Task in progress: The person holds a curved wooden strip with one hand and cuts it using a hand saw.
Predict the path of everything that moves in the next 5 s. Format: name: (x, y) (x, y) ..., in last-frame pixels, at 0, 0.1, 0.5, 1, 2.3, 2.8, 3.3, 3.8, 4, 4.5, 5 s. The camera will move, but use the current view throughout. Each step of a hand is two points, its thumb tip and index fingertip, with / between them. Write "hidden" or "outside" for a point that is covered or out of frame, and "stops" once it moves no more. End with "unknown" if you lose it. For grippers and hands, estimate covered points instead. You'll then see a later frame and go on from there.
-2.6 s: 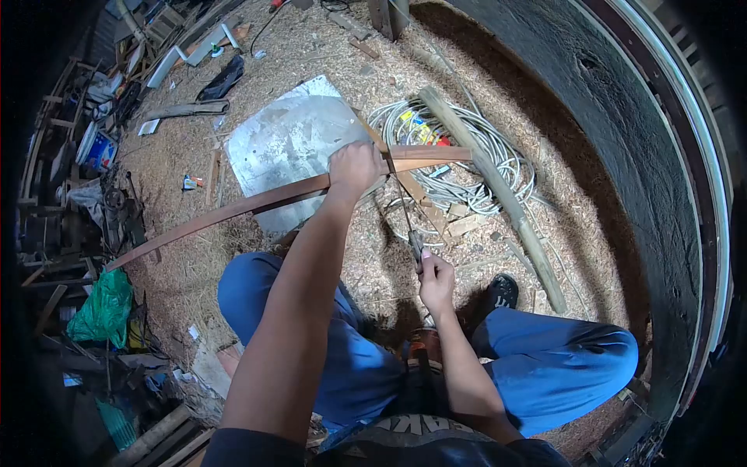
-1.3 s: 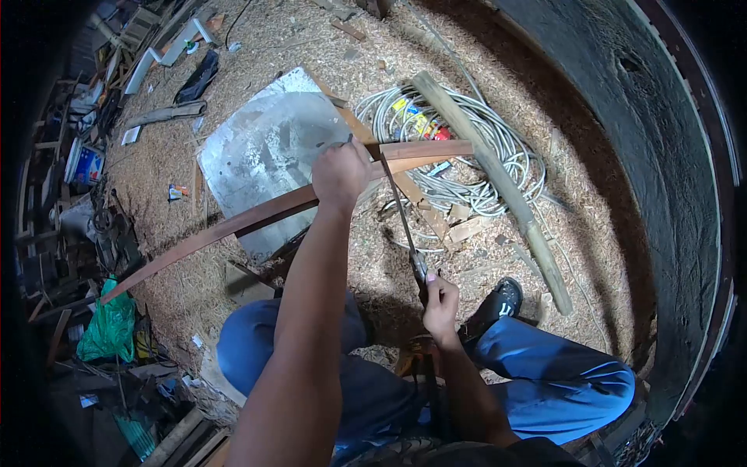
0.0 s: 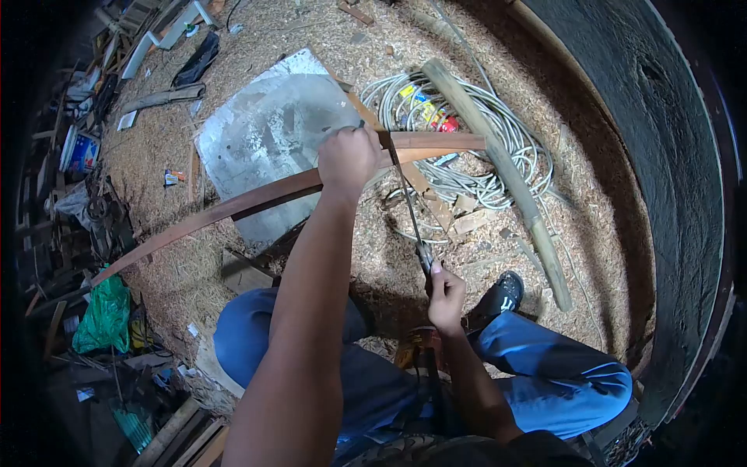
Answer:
hand saw: (414, 223) (411, 210) (414, 214) (410, 201) (415, 218) (410, 202) (405, 187) (401, 174) (417, 226) stops
right hand: (434, 260)/(430, 282) (432, 242)/(428, 267) (433, 248)/(425, 272) (431, 234)/(428, 260) (434, 251)/(428, 274) (428, 234)/(426, 259) (428, 224)/(422, 251) (424, 209)/(419, 232) (436, 263)/(429, 284) stops

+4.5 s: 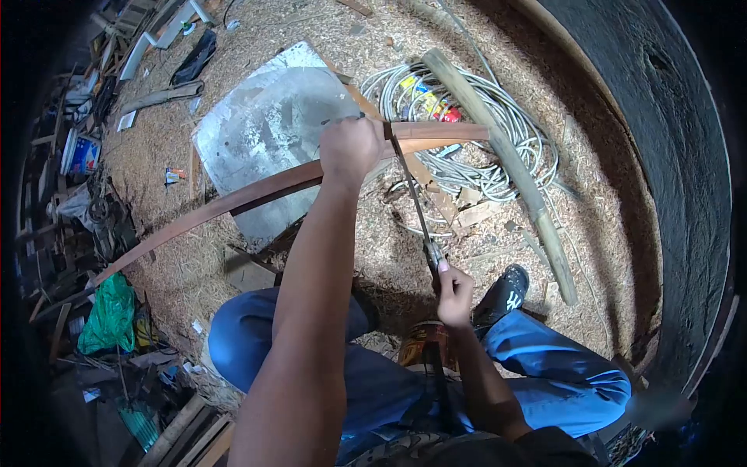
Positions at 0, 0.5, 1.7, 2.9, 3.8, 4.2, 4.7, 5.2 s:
hand saw: (423, 224) (420, 222) (407, 182) (416, 203) (419, 218) stops
right hand: (440, 256)/(438, 281) (438, 258)/(436, 284) (442, 224)/(423, 244) (462, 249)/(431, 253) (467, 263)/(451, 240) (462, 272)/(459, 242) (456, 267)/(456, 240) (452, 263)/(445, 239)

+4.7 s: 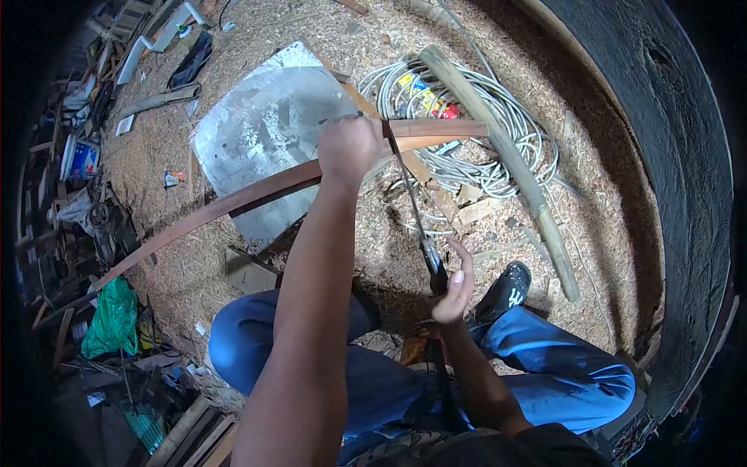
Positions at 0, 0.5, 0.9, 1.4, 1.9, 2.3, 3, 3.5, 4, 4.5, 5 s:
hand saw: (419, 222) (416, 219) (419, 222) (421, 221) (417, 219) (423, 219) (402, 162) (405, 166) (413, 166) (432, 184) (425, 207)
right hand: (456, 265)/(456, 238) (453, 261)/(445, 237) (455, 267)/(447, 240) (448, 262)/(447, 239) (436, 256)/(443, 241) (440, 257)/(444, 237) (427, 202)/(427, 186) (425, 200)/(427, 181) (446, 188)/(437, 174) (455, 229)/(455, 205) (446, 252)/(447, 231)

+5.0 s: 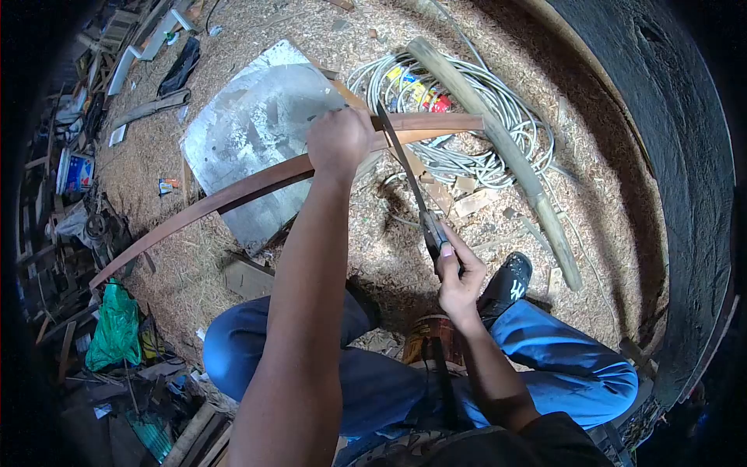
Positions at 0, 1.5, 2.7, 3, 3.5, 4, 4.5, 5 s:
hand saw: (419, 200) (432, 212) (417, 214) (407, 193) (404, 185) (411, 201) (413, 209) (417, 217)
right hand: (443, 245)/(443, 224) (455, 255)/(457, 233) (445, 255)/(445, 234) (432, 235)/(432, 216) (425, 223)/(427, 205) (434, 238)/(434, 219) (455, 255)/(446, 223) (450, 259)/(444, 231)

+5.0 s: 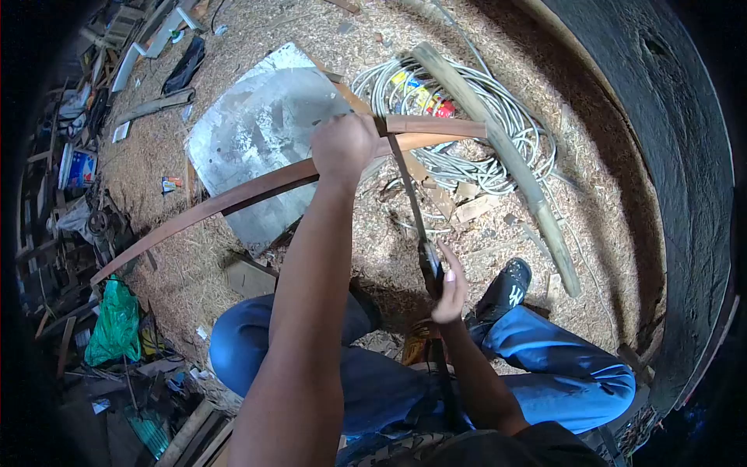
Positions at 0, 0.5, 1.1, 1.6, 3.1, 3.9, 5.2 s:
hand saw: (419, 223) (417, 222) (403, 173) (399, 161) (414, 211) (402, 169) (406, 194)
right hand: (450, 265)/(445, 237) (437, 259)/(440, 232) (422, 213)/(423, 191) (422, 206)/(424, 188) (433, 248)/(433, 226) (425, 211)/(427, 193) (420, 229)/(422, 209)

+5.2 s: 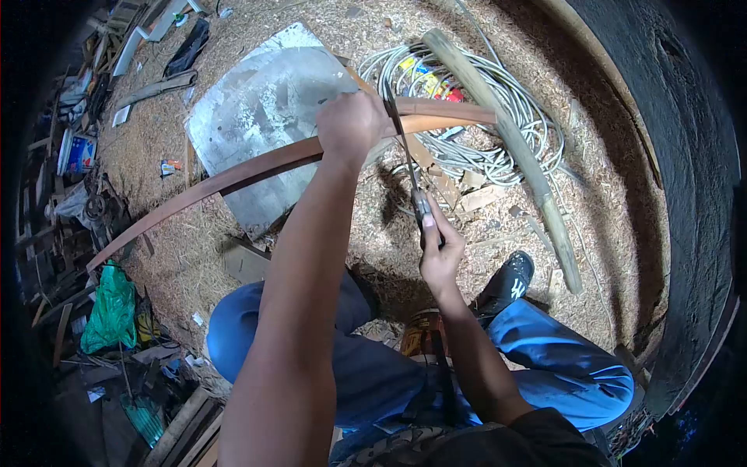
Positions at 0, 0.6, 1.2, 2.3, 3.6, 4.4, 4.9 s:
hand saw: (413, 177) (416, 177) (425, 212) (415, 167) (422, 191) (424, 205) (421, 204)
right hand: (427, 215)/(429, 194) (434, 219)/(436, 198) (443, 249)/(445, 227) (434, 203)/(435, 183) (442, 228)/(442, 208) (442, 246)/(444, 224) (442, 245)/(442, 225)

